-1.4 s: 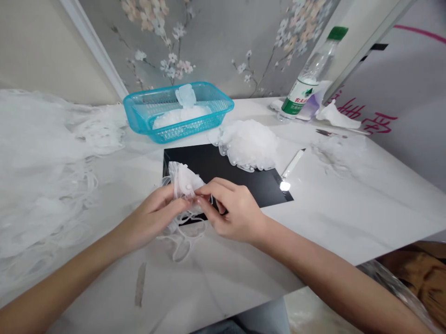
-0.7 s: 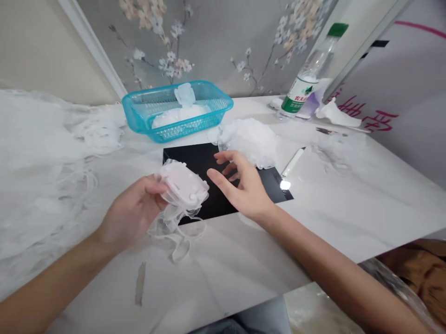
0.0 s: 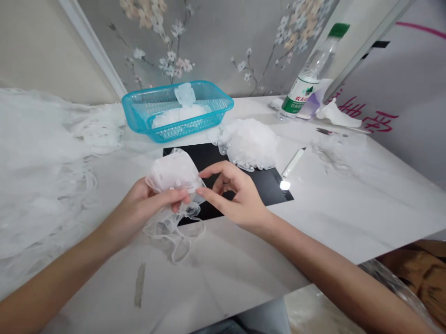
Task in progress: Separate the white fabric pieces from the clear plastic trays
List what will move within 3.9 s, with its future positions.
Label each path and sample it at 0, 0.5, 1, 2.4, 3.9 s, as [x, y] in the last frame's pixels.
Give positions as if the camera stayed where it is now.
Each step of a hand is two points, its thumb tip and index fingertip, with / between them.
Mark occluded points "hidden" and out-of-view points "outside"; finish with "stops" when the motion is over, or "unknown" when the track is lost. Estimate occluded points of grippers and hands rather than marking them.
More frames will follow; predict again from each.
translucent white plastic tray: [175, 173] [175, 185] [184, 185] [188, 205] [191, 193]
tangle of thin white strands: [176, 228] [178, 235] [182, 233] [177, 247] [180, 224]
left hand: [190, 191]/[184, 199] [195, 204]/[191, 197] [193, 207]/[184, 211] [190, 237]/[178, 219] [182, 187]/[181, 171]
right hand: [199, 191]/[201, 181] [205, 200]/[195, 196] [217, 181]/[210, 183] [204, 198]/[205, 185] [206, 186]/[206, 178]

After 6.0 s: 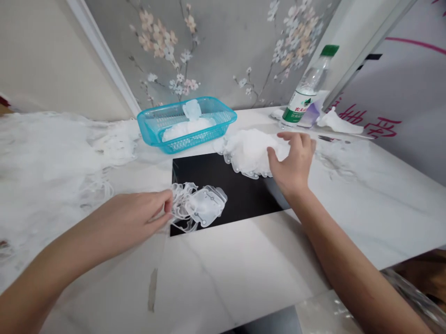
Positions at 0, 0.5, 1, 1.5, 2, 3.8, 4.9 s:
translucent white plastic tray: [207, 205] [205, 199] [204, 196] [197, 196] [189, 206] [203, 210] [188, 217]
white-handled craft knife: [297, 168] [297, 168] [297, 168] [297, 168] [297, 168] [297, 168] [313, 149]
tangle of thin white strands: [181, 206] [188, 212] [198, 218] [221, 194] [221, 214] [226, 222] [225, 207]
left hand: [166, 214]/[163, 217] [184, 215]/[200, 198] [196, 197]/[193, 200] [188, 191]/[183, 197] [189, 196]/[181, 207] [205, 197]/[201, 215] [200, 213]/[206, 190]
right hand: [270, 151]/[272, 142] [214, 197]/[211, 201] [218, 185]/[212, 188] [246, 166]/[246, 168] [212, 195]/[208, 191] [219, 175]/[224, 183] [307, 151]/[299, 150]

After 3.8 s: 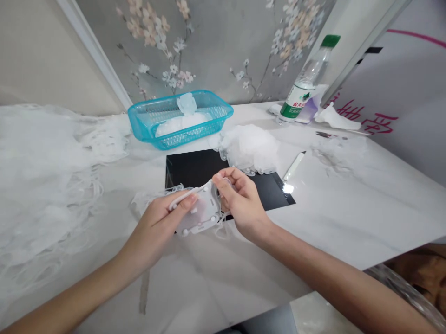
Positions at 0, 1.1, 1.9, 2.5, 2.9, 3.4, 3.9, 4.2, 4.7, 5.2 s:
translucent white plastic tray: [197, 210] [181, 217] [174, 212] [174, 221] [180, 226] [173, 224] [176, 215] [131, 169] [163, 181] [195, 214]
white-handled craft knife: [294, 166] [310, 146] [288, 172] [263, 208] [241, 242] [251, 212] [227, 219] [248, 235] [290, 169] [275, 183]
tangle of thin white strands: [220, 223] [219, 206] [219, 206] [219, 206] [219, 206] [219, 206] [199, 205] [190, 206] [211, 198] [220, 197]
left hand: [198, 197]/[194, 215] [192, 214]/[199, 189] [192, 199]/[193, 182] [194, 209]/[199, 193] [191, 217]/[206, 201] [194, 213]/[197, 173] [192, 193]/[185, 197] [136, 144]/[131, 148] [154, 167]/[156, 157] [192, 191]/[191, 170]
right hand: [213, 173]/[219, 182] [304, 148]/[296, 147] [248, 164]/[240, 164] [217, 206]/[209, 203] [207, 213]/[207, 217] [220, 185]/[207, 172] [206, 204]/[202, 206] [235, 231]/[232, 238] [278, 136]/[278, 154] [237, 164]/[237, 166]

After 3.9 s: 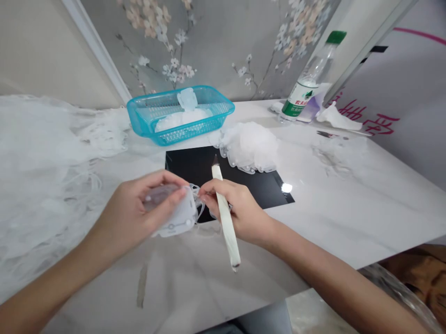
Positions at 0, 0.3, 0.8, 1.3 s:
translucent white plastic tray: [174, 211] [129, 163] [162, 176] [194, 210]
white-handled craft knife: [226, 215] [246, 232] [291, 166] [275, 180]
tangle of thin white strands: [198, 201] [189, 202] [210, 195] [219, 194]
left hand: [190, 189]/[184, 193] [134, 138]/[130, 142] [152, 162]/[155, 152] [190, 187]/[190, 166]
right hand: [205, 201]/[201, 202] [233, 228]/[230, 235] [280, 133]/[279, 152] [237, 161]/[237, 163]

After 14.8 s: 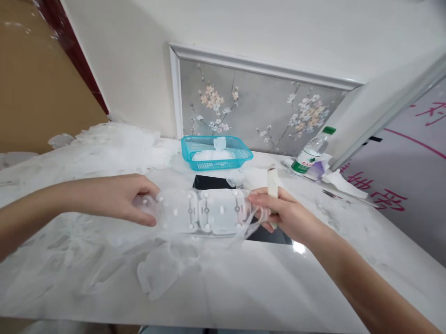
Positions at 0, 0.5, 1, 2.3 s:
white-handled craft knife: [272, 193] [259, 203] [272, 189] [244, 202]
strip of joined translucent trays: [199, 212] [215, 222] [211, 211] [212, 214]
right hand: [248, 197]/[256, 211] [251, 206]/[264, 225] [277, 171]/[249, 194] [233, 195]/[240, 200]

